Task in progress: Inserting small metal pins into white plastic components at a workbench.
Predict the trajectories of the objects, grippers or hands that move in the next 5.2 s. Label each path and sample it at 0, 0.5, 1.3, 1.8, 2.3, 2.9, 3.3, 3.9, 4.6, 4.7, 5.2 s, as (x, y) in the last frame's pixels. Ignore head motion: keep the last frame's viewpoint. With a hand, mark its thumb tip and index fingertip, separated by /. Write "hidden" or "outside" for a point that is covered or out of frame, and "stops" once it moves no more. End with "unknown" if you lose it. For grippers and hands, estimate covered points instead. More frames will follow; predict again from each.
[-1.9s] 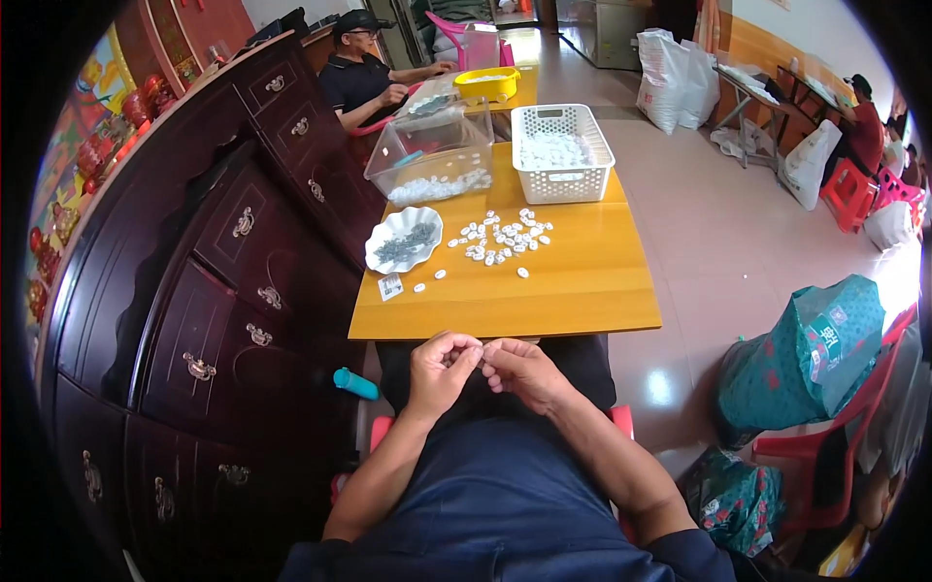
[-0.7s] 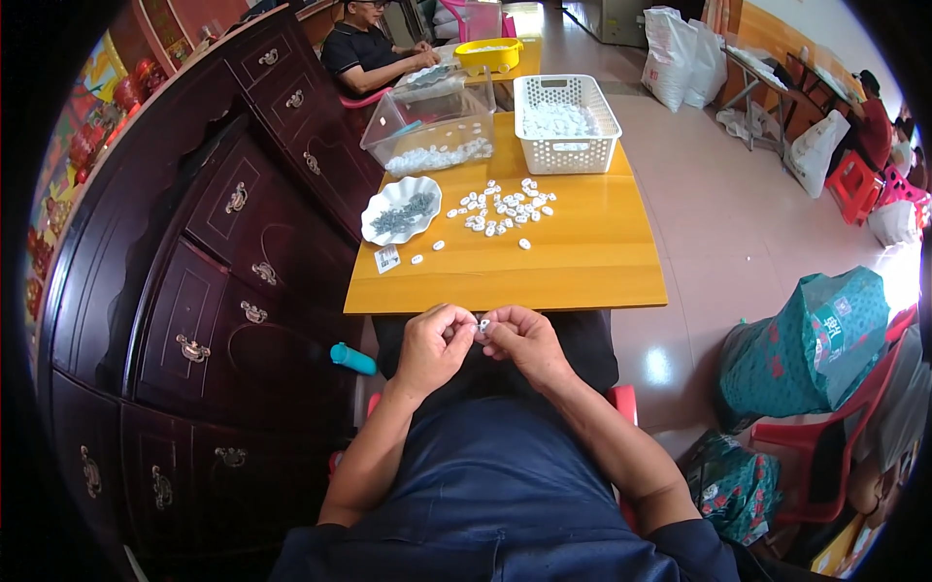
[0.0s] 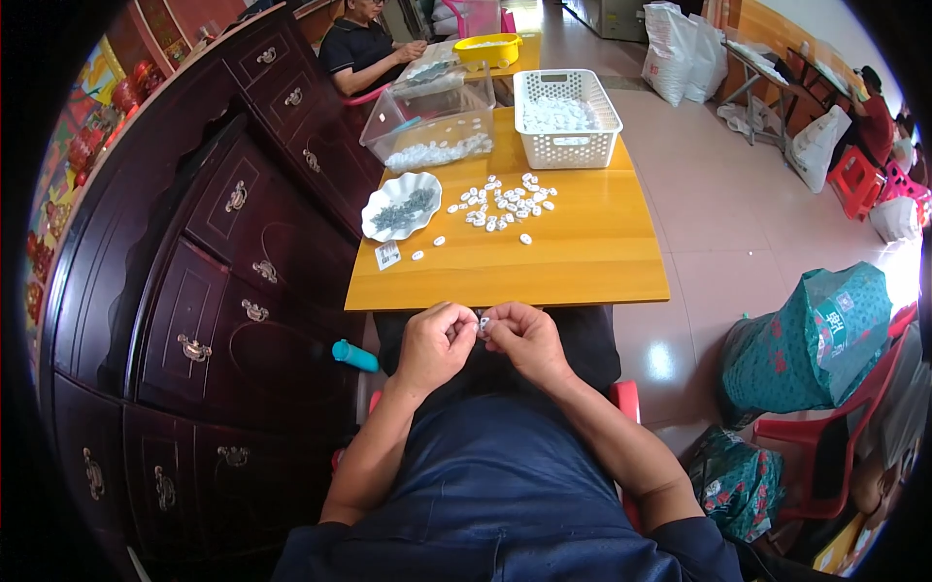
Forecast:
small white plastic component: (485, 323) (484, 323) (495, 307) (501, 306) (496, 309) stops
white oval plastic shell: (418, 255) (418, 255) (418, 255) (416, 255) (466, 303) (478, 312) (485, 315) (485, 314) (489, 314) stops
left hand: (471, 323)/(470, 322) (473, 326)/(471, 323) (419, 272)/(415, 259) (418, 254)/(412, 251) (465, 308)/(468, 294) (479, 320)/(481, 301) (484, 324)/(490, 307) (493, 329)/(491, 294) (493, 320)/(495, 302) (493, 320)/(495, 302) (497, 317)/(495, 293)
right hand: (488, 322)/(483, 322) (488, 324)/(484, 322) (499, 308)/(495, 305) (504, 308)/(500, 301) (500, 311)/(497, 305) (498, 314)/(492, 309) (495, 315)/(489, 312) (495, 310)/(487, 315) (503, 306)/(492, 313) stops

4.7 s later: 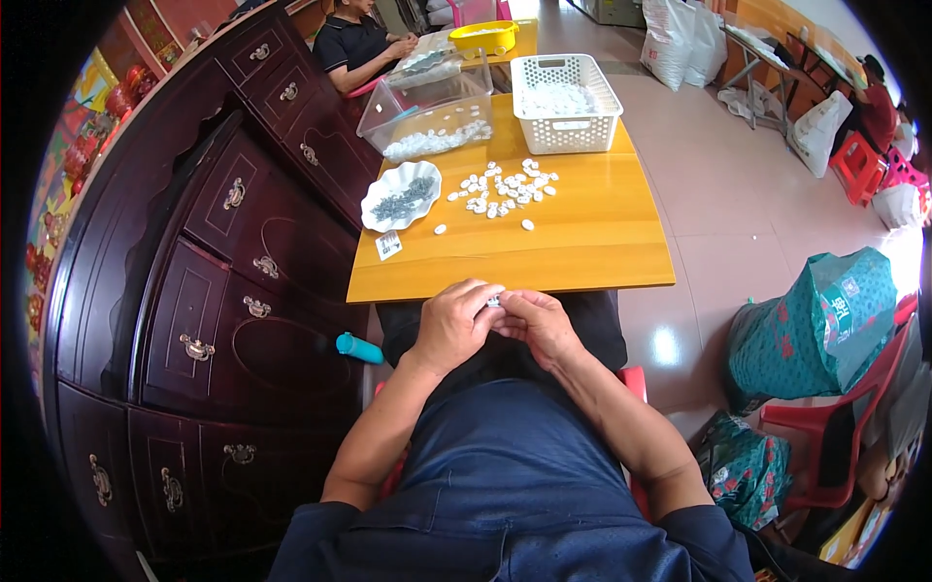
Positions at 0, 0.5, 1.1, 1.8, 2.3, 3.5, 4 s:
left hand: (497, 308)/(498, 290) (500, 305)/(498, 280) (505, 296)/(503, 308) (502, 301)/(495, 315) (500, 301)/(493, 313) (498, 303)/(491, 309) (493, 311)/(495, 294)

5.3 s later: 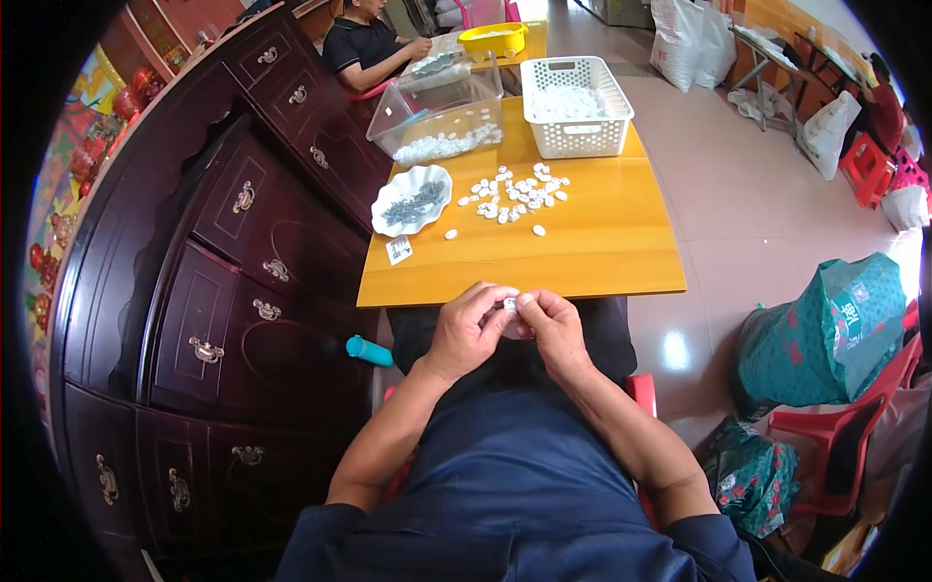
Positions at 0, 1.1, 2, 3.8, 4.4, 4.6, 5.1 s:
left hand: (509, 311)/(512, 295) (505, 221)/(505, 215) (511, 219)/(506, 217) (490, 256)/(489, 258) (499, 257)/(497, 258) (486, 254)/(483, 256) (478, 270)/(472, 271)
right hand: (522, 298)/(511, 308) (550, 298)/(545, 301) (549, 259)/(546, 261) (506, 265)/(511, 269) (516, 271)/(514, 279) (519, 255)/(521, 263) (524, 207)/(524, 205)

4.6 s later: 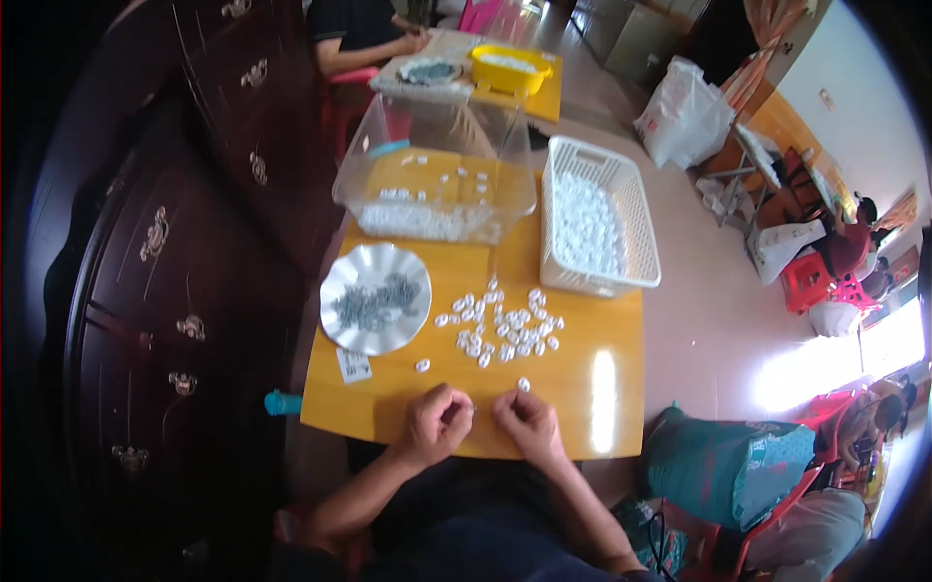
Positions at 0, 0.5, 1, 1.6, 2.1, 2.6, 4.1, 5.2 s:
small white plastic component: hidden hidden hidden (470, 351) (499, 423) stops
left hand: (468, 409)/(463, 410) (452, 416)/(447, 418) (452, 413)/(445, 414) (449, 414)/(446, 415) (475, 422)/(472, 421) (486, 421)/(481, 422) (486, 422)/(485, 422) (420, 365)/(418, 356)
right hand: (497, 403)/(496, 408) (509, 342)/(509, 339) (470, 342)/(474, 341) (474, 359)/(481, 357) (501, 424)/(496, 414) (505, 422)/(496, 417) (498, 424)/(490, 419) (505, 419)/(497, 414)

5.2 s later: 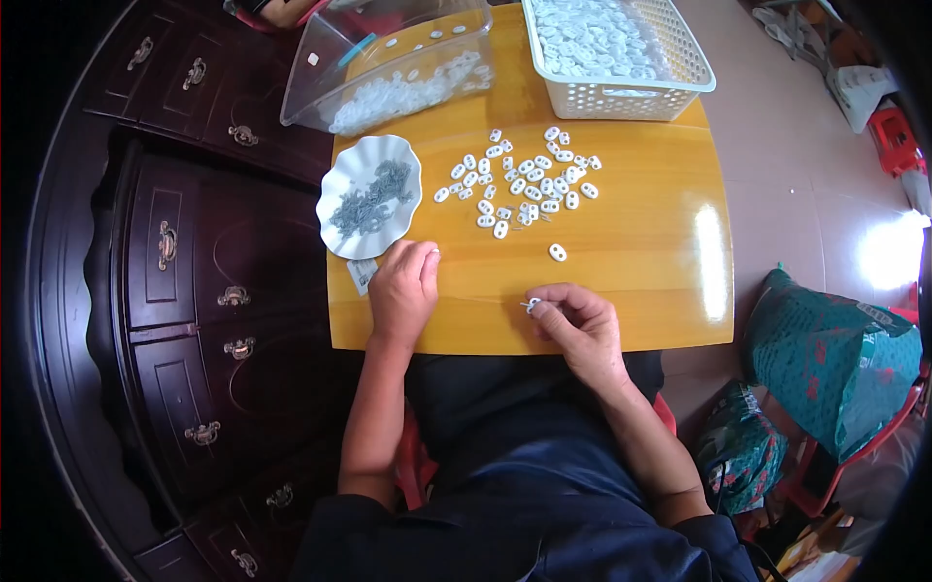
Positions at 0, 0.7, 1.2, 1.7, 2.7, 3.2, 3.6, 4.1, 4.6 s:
white oval plastic shell: (434, 252) (501, 298) (510, 301) (514, 301) (537, 299) (535, 308) (537, 310) (540, 302) (534, 288)
left hand: (435, 254)/(431, 244) (503, 303)/(504, 288) (508, 311)/(510, 286) (512, 313)/(515, 286) (542, 315)/(543, 274) (535, 314)/(542, 284) (538, 313)/(545, 287) (541, 309)/(550, 282) (535, 296)/(544, 271)
right hand: (538, 303)/(530, 298) (543, 301)/(532, 296) (537, 307)/(528, 299) (537, 306)/(528, 299) (549, 298)/(536, 297) (551, 295)/(531, 307) (552, 297)/(535, 315) (557, 293)/(536, 309) (569, 285)/(543, 292)

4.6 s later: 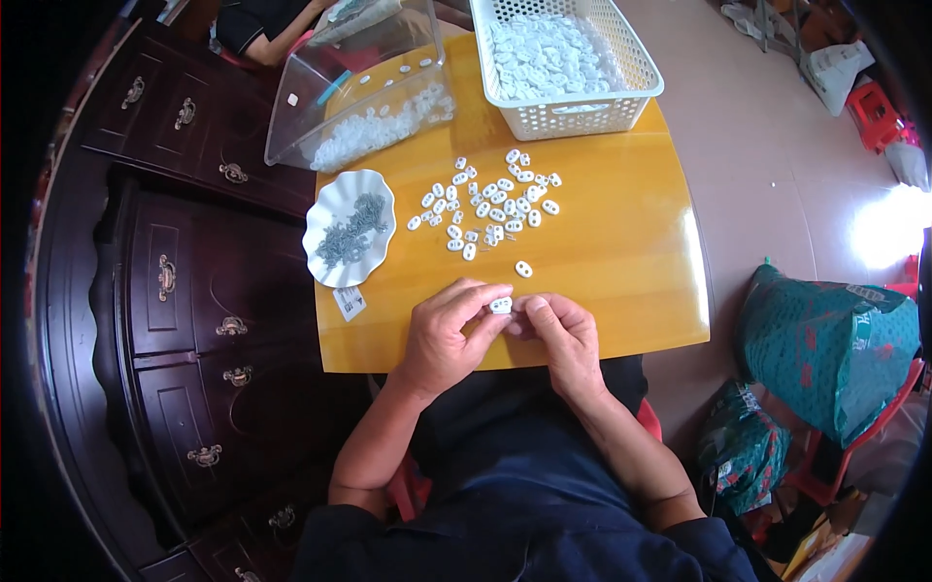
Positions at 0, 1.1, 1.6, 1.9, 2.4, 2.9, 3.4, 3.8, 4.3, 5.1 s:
left hand: (502, 313)/(507, 289) (460, 238)/(459, 232) (493, 255)/(485, 256) (492, 258)/(484, 256) (425, 241)/(427, 229) (442, 229)/(440, 225) (444, 230)/(440, 229) (510, 301)/(511, 299) (506, 305)/(505, 300) (506, 305)/(510, 281)
right hand: (535, 300)/(511, 309) (541, 295)/(521, 302) (543, 295)/(524, 304) (542, 297)/(523, 306) (540, 295)/(523, 305) (541, 296)/(524, 306) (540, 297)/(524, 305) (531, 301)/(528, 296) (535, 299)/(535, 296) (527, 305)/(524, 298)

